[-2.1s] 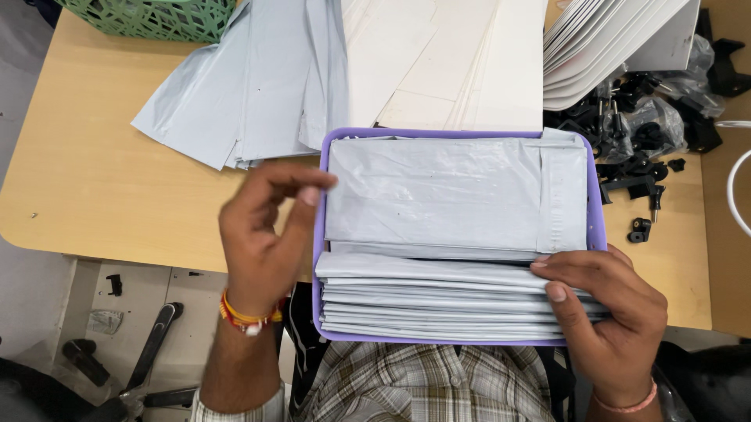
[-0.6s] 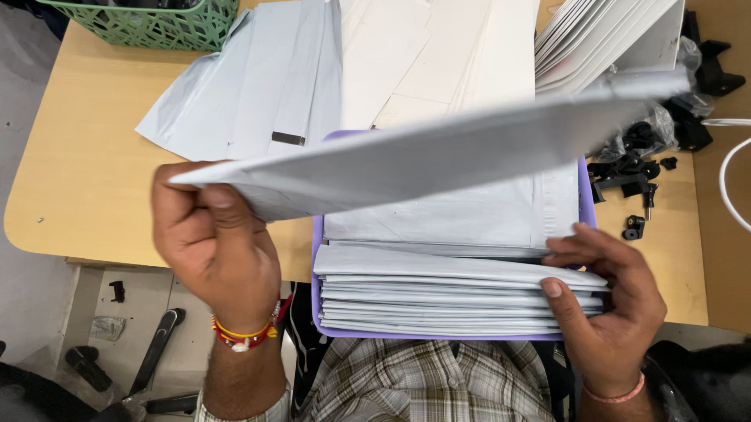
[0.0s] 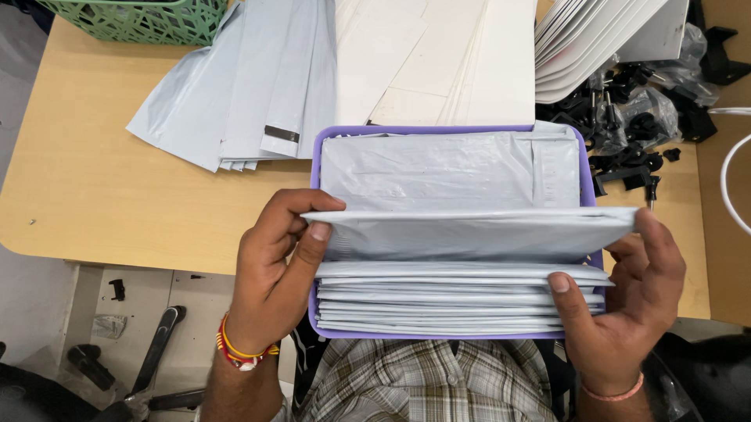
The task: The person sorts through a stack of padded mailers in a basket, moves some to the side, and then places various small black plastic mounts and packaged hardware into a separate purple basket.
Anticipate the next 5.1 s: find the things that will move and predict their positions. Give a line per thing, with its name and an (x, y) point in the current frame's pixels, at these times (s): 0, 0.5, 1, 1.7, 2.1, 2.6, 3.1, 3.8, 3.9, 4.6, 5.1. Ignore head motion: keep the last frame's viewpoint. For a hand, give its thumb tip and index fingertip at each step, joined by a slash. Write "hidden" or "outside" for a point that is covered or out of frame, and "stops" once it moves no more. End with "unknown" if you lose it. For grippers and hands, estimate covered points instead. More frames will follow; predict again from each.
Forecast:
gray padded mailer: (464, 234) (480, 254) (456, 262) (442, 257) (461, 260) stops
gray mailer with black strip: (298, 73) (298, 73) (298, 73) (298, 73) (298, 73) (287, 56) (243, 59) (431, 136) (450, 175) (468, 198) (457, 186)
left hand: (324, 223)/(336, 206) (342, 249)/(363, 244) (327, 261)/(346, 253) (347, 252)/(341, 214) (284, 167)/(281, 121) (255, 136)/(255, 110) (240, 125)/(218, 131) (228, 137)/(247, 169) (293, 136)/(299, 151) (395, 228)/(398, 168) (299, 148)/(295, 90)
right hand: (555, 267)/(631, 229) (581, 273)/(623, 239) (545, 271)/(542, 263) (542, 270)/(550, 271) (543, 268)/(544, 262) (546, 268)/(549, 260) (543, 266)/(545, 257) (552, 268)/(645, 209) (552, 270)/(669, 206) (539, 277)/(565, 237) (537, 279)/(557, 231)

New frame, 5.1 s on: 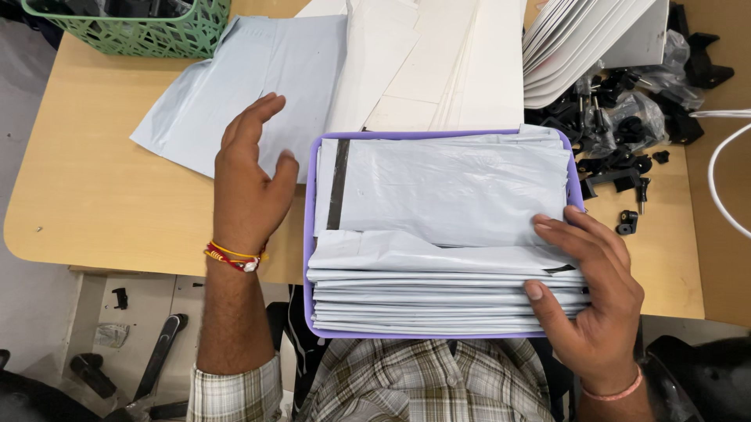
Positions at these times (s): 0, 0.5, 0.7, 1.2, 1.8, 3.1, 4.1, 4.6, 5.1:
gray padded mailer: (299, 91) (289, 74) (216, 68) (458, 190) (440, 171) (465, 181) (458, 187) (450, 190) (450, 190)
left hand: (293, 158)/(289, 103) (252, 154)/(258, 106) (198, 137)/(184, 122) (340, 192)/(325, 162) (327, 158)/(319, 156) (390, 253)/(423, 139) (388, 253)/(418, 157) (391, 219)/(392, 141) (261, 153)/(228, 119)
right hand: (524, 278)/(541, 231) (525, 278)/(542, 232) (523, 276)/(554, 230) (530, 278)/(632, 228) (531, 283)/(589, 214) (531, 282)/(554, 233) (544, 273)/(580, 233) (541, 272)/(546, 235) (539, 273)/(544, 239)

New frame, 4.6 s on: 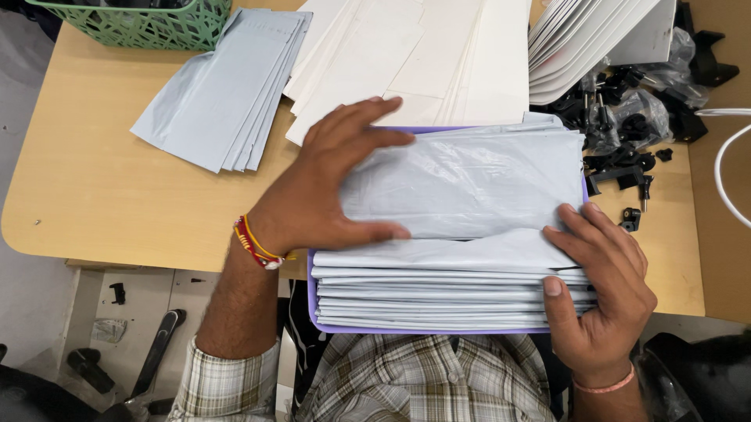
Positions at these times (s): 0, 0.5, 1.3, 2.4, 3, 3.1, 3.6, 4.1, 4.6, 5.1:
gray padded mailer: (211, 90) (214, 89) (203, 68) (454, 169) stops
gray padded mailer: hidden hidden hidden (252, 86) (252, 86) (252, 86) (248, 81) (248, 84) (247, 89) (210, 80)
left hand: (394, 214)/(396, 135) (262, 148)/(229, 113) (150, 128)/(159, 121) (392, 212)/(348, 145) (371, 211)/(359, 192) (360, 203)/(351, 172) (267, 146)/(246, 111) (282, 149)/(249, 117) (259, 148)/(244, 155) (123, 140)/(162, 161)
right hand: (546, 269)/(552, 232) (545, 270)/(549, 235) (544, 266)/(557, 233) (582, 192)/(541, 162) (515, 217)/(509, 182) (518, 209)/(515, 179) (523, 225)/(517, 202) (520, 224)/(520, 202) (518, 222)/(519, 203) (518, 220)/(533, 181)

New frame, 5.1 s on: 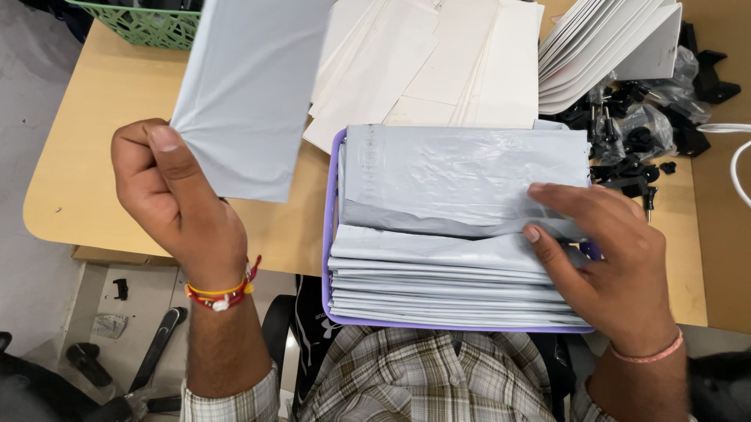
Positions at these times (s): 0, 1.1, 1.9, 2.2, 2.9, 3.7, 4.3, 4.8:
gray padded mailer: (252, 82) (461, 187) (467, 179) (477, 194) (457, 188) (464, 184) (464, 184) hidden
gray padded mailer: hidden (261, 104) (261, 104) (261, 104) (261, 104) (263, 97) (254, 78) (481, 137)
left hand: (168, 132)/(198, 154) (392, 137)/(382, 126) (410, 164)/(399, 113) (420, 176)/(399, 142) (401, 148)/(394, 139) (276, 153)/(259, 120) (204, 100)/(205, 117) (322, 133)/(315, 138)
right hand: (528, 229)/(543, 192) (508, 269)/(540, 160) (516, 257)/(554, 126) (516, 254)/(581, 121) (511, 249)/(535, 130) (550, 233)/(563, 171) (543, 231)/(562, 176) (546, 225)/(685, 142)

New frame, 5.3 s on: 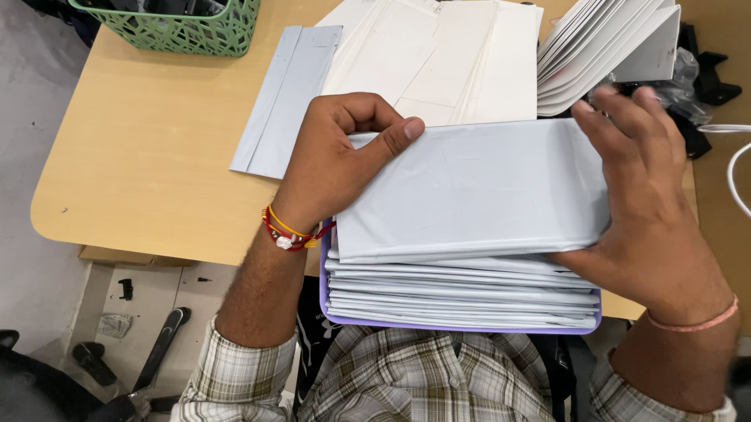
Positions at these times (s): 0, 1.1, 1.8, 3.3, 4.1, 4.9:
gray padded mailer: (285, 101) (285, 101) (275, 64) (480, 180) (470, 190) (458, 193)
left hand: (418, 126)/(405, 143) (398, 250)/(396, 133) (253, 123)/(255, 97) (394, 147)/(381, 114) (410, 207)/(400, 140) (380, 383)/(331, 244)
right hand: (537, 230)/(574, 118) (512, 259)/(518, 151) (550, 235)/(571, 175) (593, 180)/(609, 179) (522, 252)/(557, 165) (554, 371)/(588, 236)

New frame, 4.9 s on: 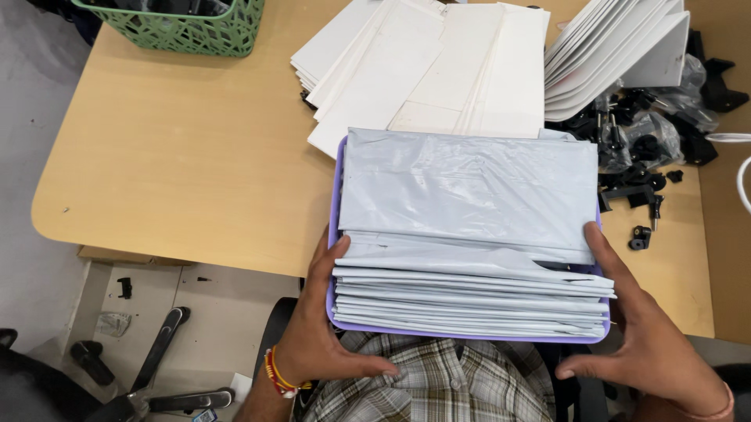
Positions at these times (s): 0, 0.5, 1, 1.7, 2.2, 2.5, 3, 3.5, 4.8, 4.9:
purple basket of mailers: (467, 240) (421, 263) (351, 264) (145, 170) (120, 92) (123, 91) (130, 102) (166, 95) stops
gray padded mailer: (467, 260) (420, 285) (341, 283) (115, 176) (89, 85) (92, 83) (99, 97) (98, 62) hidden hidden
gray padded mailer: (467, 190) (418, 210) (347, 212) (149, 123) (124, 42) (129, 43) (131, 52) (149, 49) stops
left hand: (388, 376)/(340, 239) (384, 361)/(292, 289) (310, 345)/(220, 299) (106, 248)/(15, 202) (76, 166)/outside (80, 159)/outside (115, 175)/(35, 162) (346, 190)/(326, 186) outside outside
right hand: (557, 366)/(593, 234) (531, 349)/(537, 248) (460, 334)/(461, 239) (257, 252)/(241, 142) (218, 172)/(206, 61) (227, 167)/(210, 65) (370, 222)/(367, 190) (500, 240)/(503, 221) unknown

